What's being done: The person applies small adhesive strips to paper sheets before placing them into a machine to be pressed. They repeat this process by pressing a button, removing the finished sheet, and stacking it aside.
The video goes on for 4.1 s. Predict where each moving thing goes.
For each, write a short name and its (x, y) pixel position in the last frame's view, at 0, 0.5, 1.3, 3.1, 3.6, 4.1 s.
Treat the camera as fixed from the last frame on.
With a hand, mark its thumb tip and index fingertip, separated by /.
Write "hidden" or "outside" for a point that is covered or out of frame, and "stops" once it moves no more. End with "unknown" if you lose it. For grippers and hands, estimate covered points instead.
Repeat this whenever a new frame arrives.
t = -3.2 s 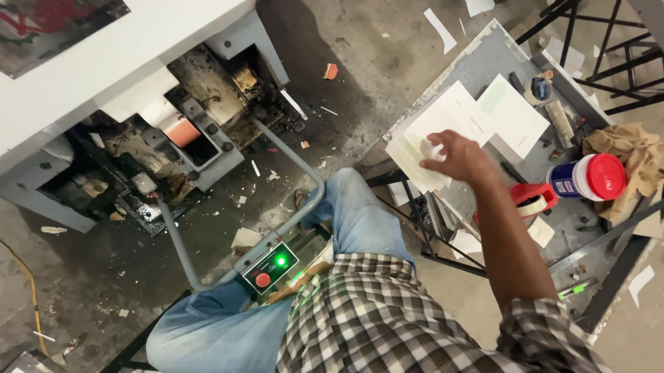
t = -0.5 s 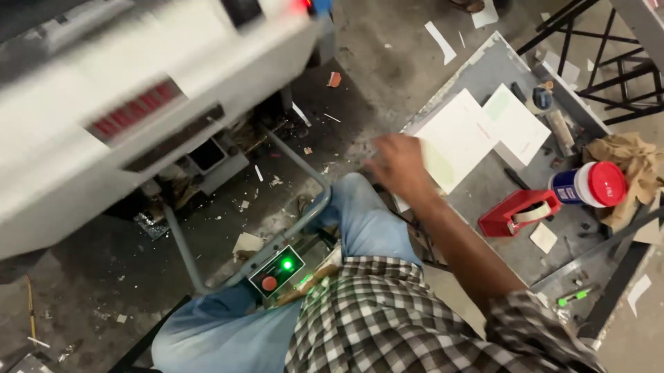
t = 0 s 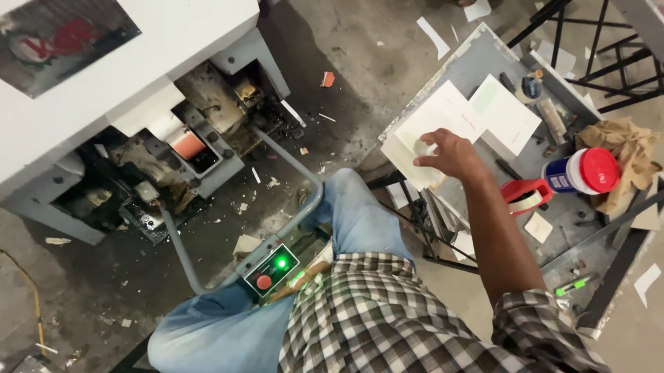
white printed paper sheet with green patch: (441, 124) (448, 123) (418, 137) hidden hidden hidden
white printed paper sheet with green patch: hidden hidden hidden (403, 133) (423, 115) (428, 114)
right hand: (417, 162)/(425, 139) (424, 158)/(429, 138) (450, 133)/(446, 118) (252, 179)/(250, 170) (393, 161)/(407, 135) (405, 154)/(411, 128)

